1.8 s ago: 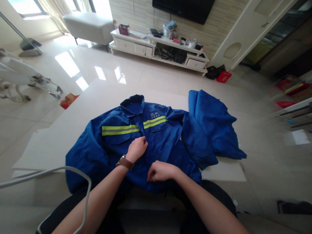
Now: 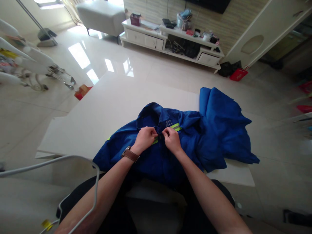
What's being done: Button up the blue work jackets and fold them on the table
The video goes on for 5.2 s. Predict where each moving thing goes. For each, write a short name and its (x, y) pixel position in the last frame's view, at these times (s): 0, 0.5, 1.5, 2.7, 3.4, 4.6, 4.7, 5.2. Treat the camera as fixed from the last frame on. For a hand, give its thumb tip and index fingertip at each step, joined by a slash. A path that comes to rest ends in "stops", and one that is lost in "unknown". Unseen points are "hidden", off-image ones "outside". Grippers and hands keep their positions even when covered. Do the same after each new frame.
blue work jacket with yellow reflective stripes: (157, 155) (155, 155) (159, 155) (158, 155) (157, 155) (158, 151) (159, 152) (143, 165)
left hand: (156, 135)/(157, 137) (155, 135)/(156, 137) (156, 135)/(154, 138) (158, 135)/(156, 132) (157, 133)/(157, 132) (147, 105)/(144, 104) (145, 81)/(142, 78) (92, 108)/(79, 108)
right hand: (163, 132)/(163, 135) (157, 134)/(160, 136) (167, 128)/(170, 136) (157, 135)/(159, 135) (157, 136)/(159, 142) (167, 154)/(171, 162) (170, 150)/(173, 159) (150, 188)/(155, 196)

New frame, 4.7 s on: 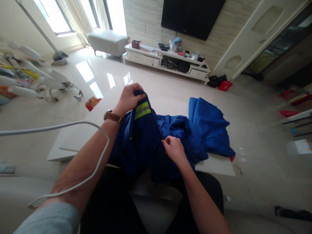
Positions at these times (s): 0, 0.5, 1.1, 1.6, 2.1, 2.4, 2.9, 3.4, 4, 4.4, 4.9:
blue work jacket with yellow reflective stripes: (154, 140) (143, 148) (149, 115) (148, 134) (150, 130) (152, 130) (153, 131) stops
left hand: (145, 96)/(143, 95) (120, 111)/(113, 111) outside (140, 155)/(142, 144) (138, 138)/(141, 127) (145, 135)/(149, 131) (155, 125)/(157, 121) (155, 126)/(155, 128) (155, 131)/(156, 133) (155, 134)/(156, 135) (156, 153)/(159, 155)
right hand: (162, 141)/(164, 146) (148, 170)/(152, 176) (168, 119)/(168, 124) (143, 155)/(147, 155) (169, 135)/(168, 141) (165, 144)/(165, 144) (162, 134)/(162, 132) (164, 133)/(164, 125) (158, 130)/(158, 130) (158, 129)/(158, 132) (170, 120)/(170, 124)

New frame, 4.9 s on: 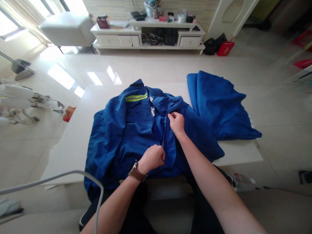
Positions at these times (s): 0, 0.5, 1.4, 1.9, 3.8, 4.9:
blue work jacket with yellow reflective stripes: (152, 133) (151, 134) (152, 134) (151, 134) (142, 152) (129, 125)
left hand: (160, 162)/(164, 164) (161, 161)/(165, 150) (157, 134)/(156, 135) (149, 130)/(149, 131) (115, 170)/(115, 157) unknown
right hand: (168, 113)/(169, 118) (181, 107)/(180, 112) (161, 142)/(160, 136) (159, 131)/(160, 135) (228, 167)/(222, 160) (197, 126)/(195, 125)

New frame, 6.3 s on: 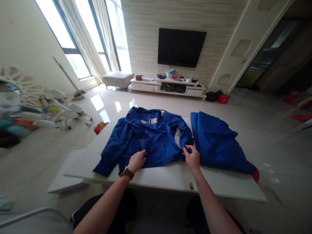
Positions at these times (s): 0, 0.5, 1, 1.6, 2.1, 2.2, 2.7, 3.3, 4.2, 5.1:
left hand: (144, 159)/(145, 157) (138, 147)/(141, 147) (146, 164)/(144, 152) (141, 149)/(143, 146) (154, 148)/(155, 147) (155, 149)/(155, 149) (158, 153)/(161, 152) (158, 154)/(160, 153) (159, 157)/(161, 159) (161, 161)/(162, 165)
right hand: (183, 147)/(184, 150) (174, 145)/(175, 148) (172, 148)/(173, 150) (172, 147)/(173, 148) (170, 148)/(169, 146) (168, 149)/(168, 146) (163, 152)/(162, 150) (162, 154)/(161, 155) (162, 156)/(161, 159) (163, 156)/(162, 157)

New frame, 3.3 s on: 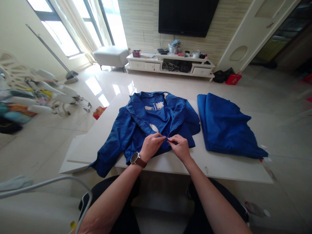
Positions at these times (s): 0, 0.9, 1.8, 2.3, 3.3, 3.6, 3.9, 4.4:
blue work jacket with yellow reflective stripes: (156, 127) (156, 127) (155, 128) (155, 130) (155, 133) (155, 135) (151, 137) (149, 141)
left hand: (164, 140)/(166, 139) (165, 143)/(167, 145) (167, 148)/(168, 150) (172, 146)/(170, 150) (177, 162)/(179, 171) (183, 172)/(176, 187) (173, 160)/(168, 161) (172, 160)/(171, 165)
right hand: (168, 140)/(167, 141) (168, 142)/(167, 145) (169, 142)/(168, 143) (171, 137)/(171, 140) (175, 137)/(175, 139) (173, 142)/(173, 144) (170, 147)/(170, 149) (171, 126)/(171, 127)

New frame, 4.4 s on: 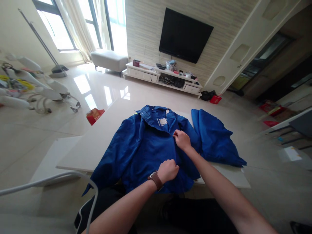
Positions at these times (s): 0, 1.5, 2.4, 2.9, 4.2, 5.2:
blue work jacket with yellow reflective stripes: (155, 148) (159, 155) (152, 154) (149, 159) (156, 153) (156, 153)
left hand: (178, 167)/(176, 172) (138, 152)/(133, 140) unknown
right hand: (175, 136)/(174, 136) (194, 145)/(199, 144) (264, 129)/(271, 124) (247, 138)/(253, 134) unknown

